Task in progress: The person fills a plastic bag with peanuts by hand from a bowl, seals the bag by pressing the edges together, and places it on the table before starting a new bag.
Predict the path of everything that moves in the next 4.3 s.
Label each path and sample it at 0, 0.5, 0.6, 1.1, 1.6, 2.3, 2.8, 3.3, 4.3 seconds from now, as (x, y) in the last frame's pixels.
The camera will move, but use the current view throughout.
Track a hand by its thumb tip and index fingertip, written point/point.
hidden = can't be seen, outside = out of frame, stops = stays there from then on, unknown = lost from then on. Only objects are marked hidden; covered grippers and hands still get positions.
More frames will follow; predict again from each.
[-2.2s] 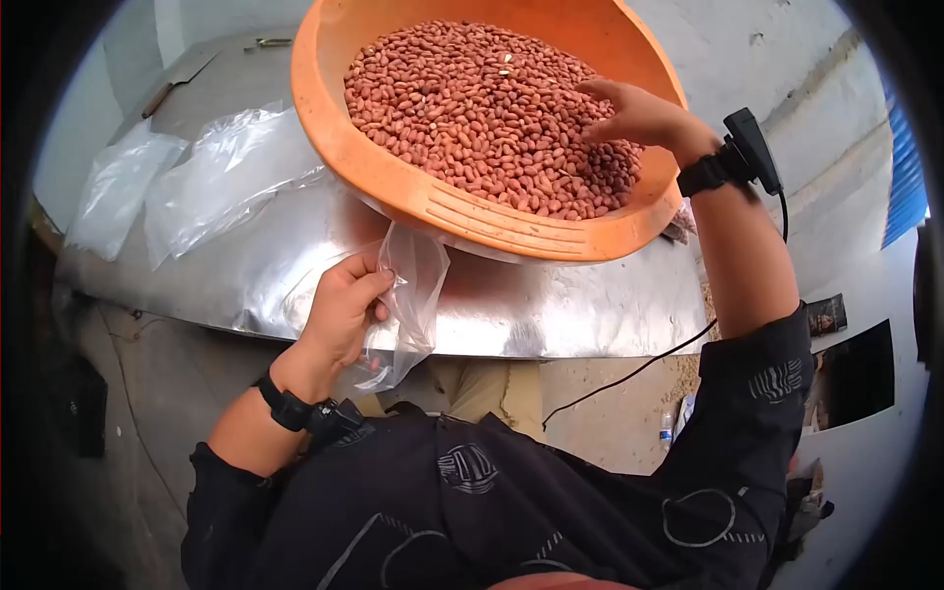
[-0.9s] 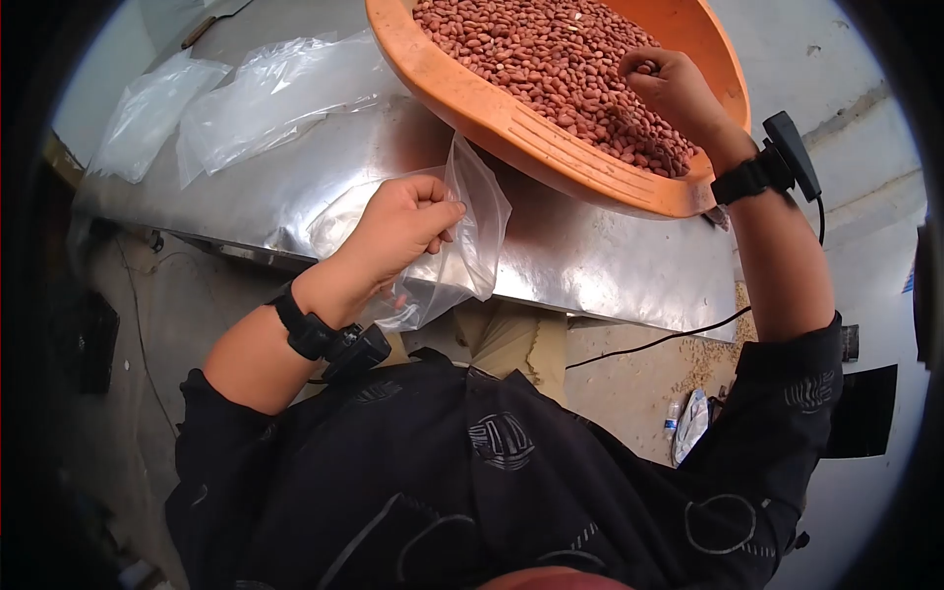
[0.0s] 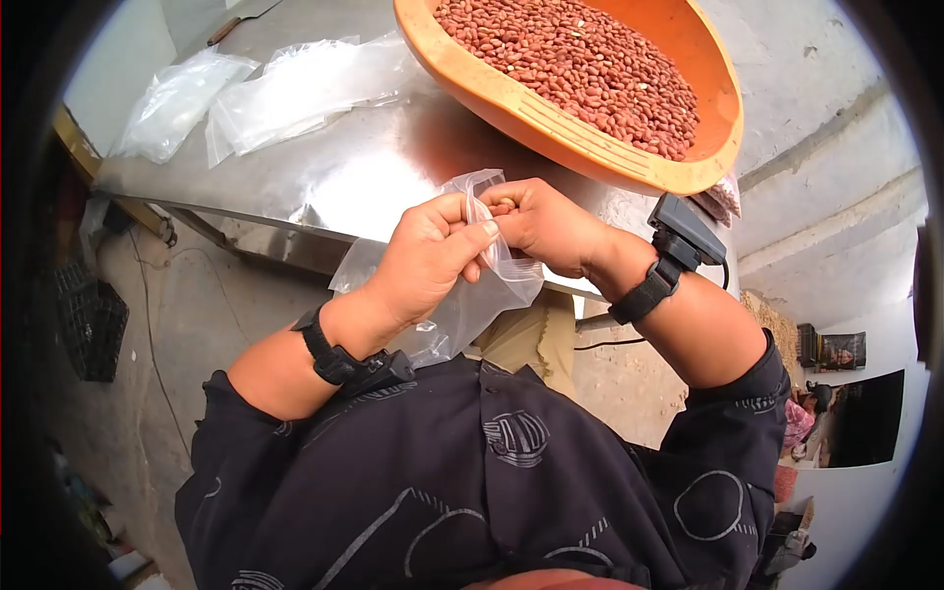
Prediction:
clear plastic zip bag: (469, 288) (443, 267) (420, 234) (331, 100) (347, 133) (397, 123) (390, 114) (417, 109) (395, 118)
left hand: (492, 225)/(492, 237) (446, 177)/(448, 191) (415, 120)/(421, 137) outside (357, 73)/(357, 69) (397, 36)/(389, 46) (370, 35)/(367, 47) (395, 2)/(396, 20) outside/(377, 12)
right hand: (471, 236)/(472, 236) (478, 221)/(455, 190) (466, 182)/(446, 173) (378, 28)/(372, 42) (425, 192)/(409, 182) (587, 40)/(581, 16) (563, 89)/(549, 56) (587, 63)/(586, 63) (420, 90)/(392, 64)

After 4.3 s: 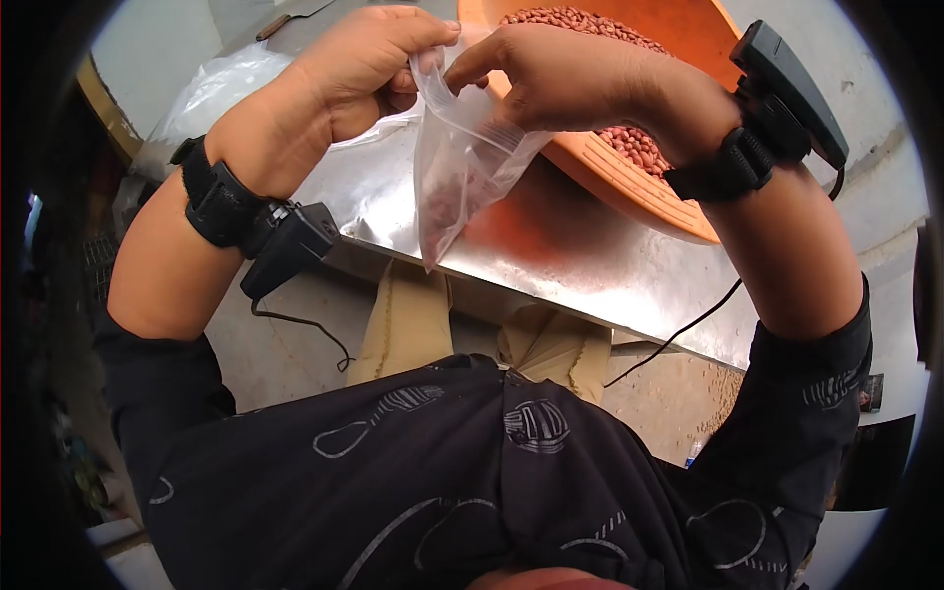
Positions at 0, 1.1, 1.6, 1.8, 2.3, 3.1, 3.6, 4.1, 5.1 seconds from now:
clear plastic zip bag: (465, 155) (499, 138) (512, 122) (503, 127) (521, 129) (436, 154) (478, 123) (489, 98) (486, 124)
left hand: (455, 27)/(449, 44) (459, 76)/(460, 105) (458, 73)/(459, 87) (445, 55)/(449, 72) (483, 41)/(486, 57) (409, 31)/(421, 46) (420, 50)/(427, 66) (428, 45)/(432, 63) (469, 43)/(472, 60)
right hand: (491, 130)/(462, 98) (607, 157)/(572, 108) (655, 170)/(635, 155) (661, 156)/(650, 148) (560, 10)/(552, 13) (451, 94)/(430, 63) (602, 50)/(592, 43) (587, 75)/(593, 51) (569, 22)/(570, 34)

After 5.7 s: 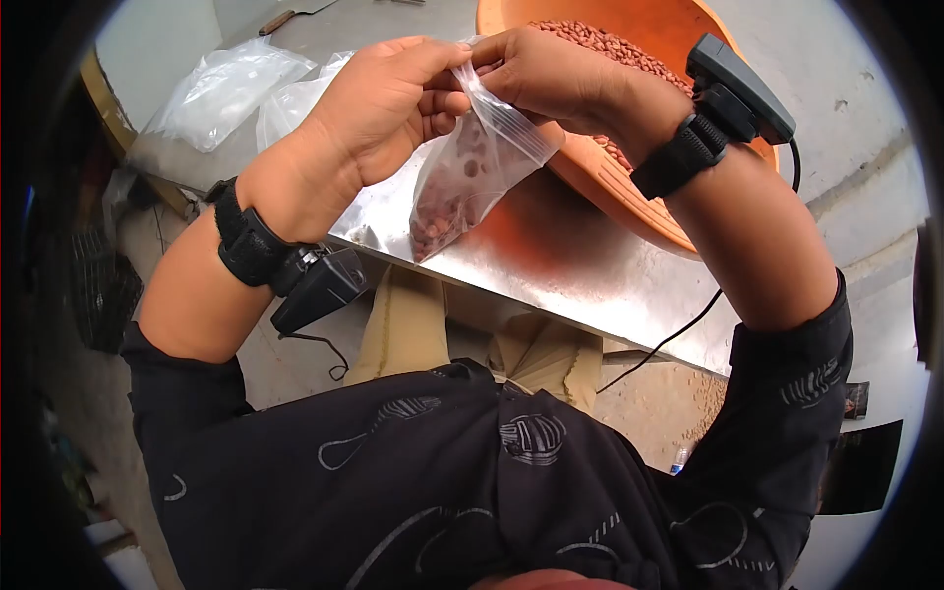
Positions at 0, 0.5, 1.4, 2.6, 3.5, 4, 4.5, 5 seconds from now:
clear plastic zip bag: (475, 165) (467, 153) (495, 131) (498, 122) (451, 173) (451, 162) (482, 123) (493, 115)
left hand: (460, 45)/(466, 65) (438, 45)/(442, 61) (447, 53)/(462, 73) (451, 54)/(463, 71) (457, 61)/(462, 79) (429, 45)/(439, 59) (434, 59)/(447, 76) (444, 53)/(458, 77)
right hand: (464, 91)/(454, 93) (542, 54)/(526, 53) (642, 154)/(630, 120) (612, 155)/(602, 118) (466, 96)/(461, 97) (463, 91)/(451, 83) (681, 119)/(682, 116) (615, 137)/(630, 117)

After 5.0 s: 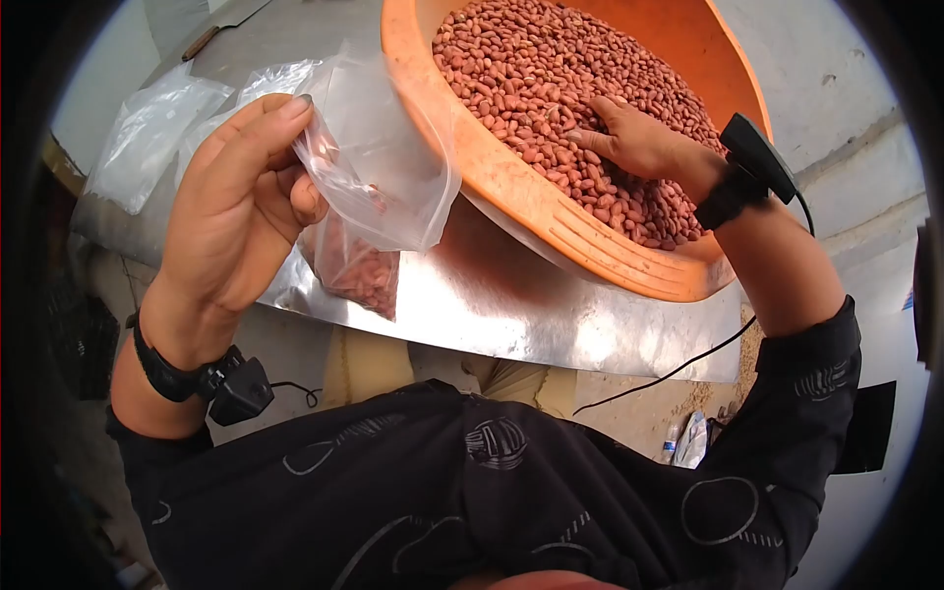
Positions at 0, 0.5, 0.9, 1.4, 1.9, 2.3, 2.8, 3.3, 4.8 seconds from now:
clear plastic zip bag: (373, 180) (351, 220) (347, 235) (333, 248) (355, 205) (368, 188) (362, 212) (343, 239) (375, 179)
left hand: (288, 101)/(312, 134) (294, 102)/(311, 127) (311, 98)/(325, 109) (267, 110)/(280, 131) (282, 110)/(300, 129) (300, 96)/(321, 114) (287, 112)/(299, 140) (275, 112)/(282, 138) (283, 112)/(301, 133)
right hand: (576, 136)/(595, 106) (580, 85)/(585, 88) (350, 127)/(348, 127) (322, 148)/(317, 102) (529, 91)/(527, 75) (578, 204)/(566, 164) (657, 177)/(649, 167) (329, 110)/(342, 110) (673, 192)/(669, 177)

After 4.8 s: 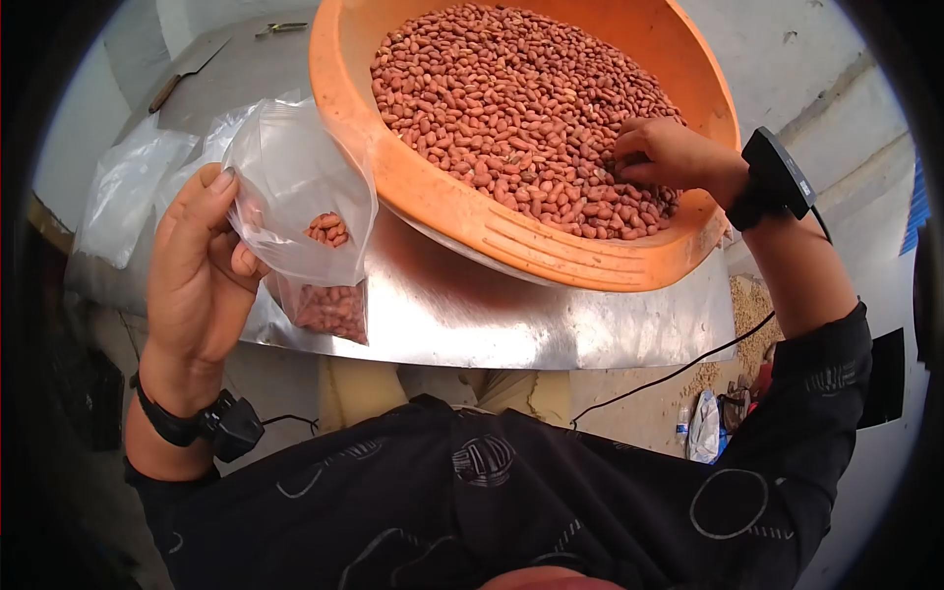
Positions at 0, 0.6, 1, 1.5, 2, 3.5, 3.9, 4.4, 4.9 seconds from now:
clear plastic zip bag: (307, 218) (304, 243) (296, 252) (286, 273) (277, 297) (308, 229) (288, 258) (282, 287) (291, 244)
left hand: (219, 173)/(237, 189) (216, 196)/(237, 206) (212, 198)/(233, 212) (222, 183)/(236, 199) (203, 189)/(219, 194) (224, 166)/(241, 180) (215, 172)/(229, 188) (210, 178)/(230, 180) (214, 184)/(234, 197)
right hand: (628, 177)/(623, 162) (581, 174)/(576, 152) (593, 191)/(580, 174) (402, 77)/(414, 92) (226, 177)/(231, 187) (642, 160)/(642, 152) (461, 66)/(469, 78) (225, 192)/(241, 191) (512, 162)/(482, 143)

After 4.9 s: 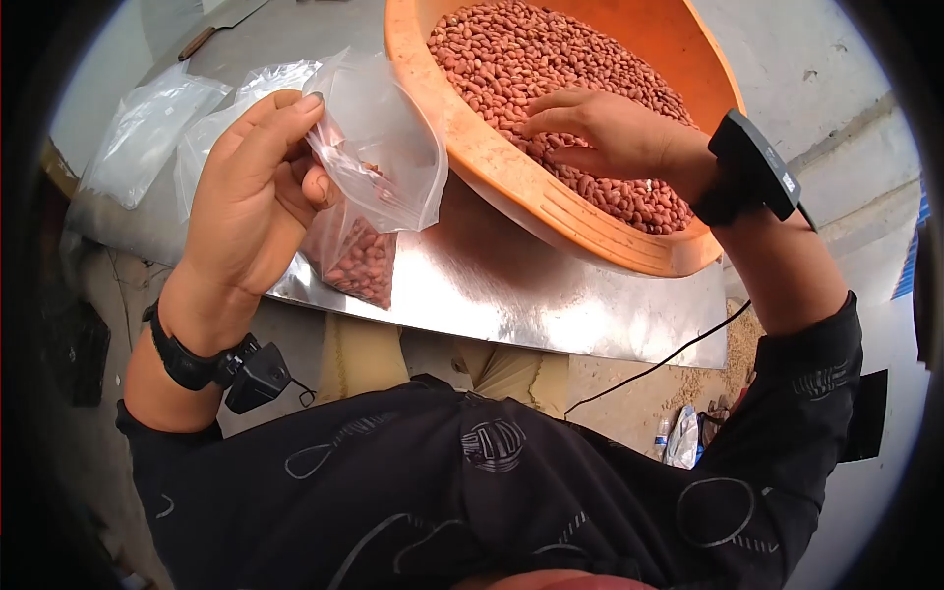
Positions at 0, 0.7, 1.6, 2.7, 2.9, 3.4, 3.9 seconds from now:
clear plastic zip bag: (372, 177) (390, 170) (339, 224) (387, 173) (390, 171) (374, 182) (335, 236)
left hand: (302, 102)/(321, 120) (326, 92)/(340, 113) (298, 97)/(303, 123) (308, 99)/(323, 115) (311, 98)/(330, 115) (309, 100)/(323, 124) (289, 117)/(300, 137)
right hand: (560, 151)/(533, 129) (645, 140)/(644, 136) (317, 126)/(329, 127) (667, 183)/(664, 174) (673, 163)/(668, 152) (630, 108)/(629, 106) (303, 124)/(313, 128)

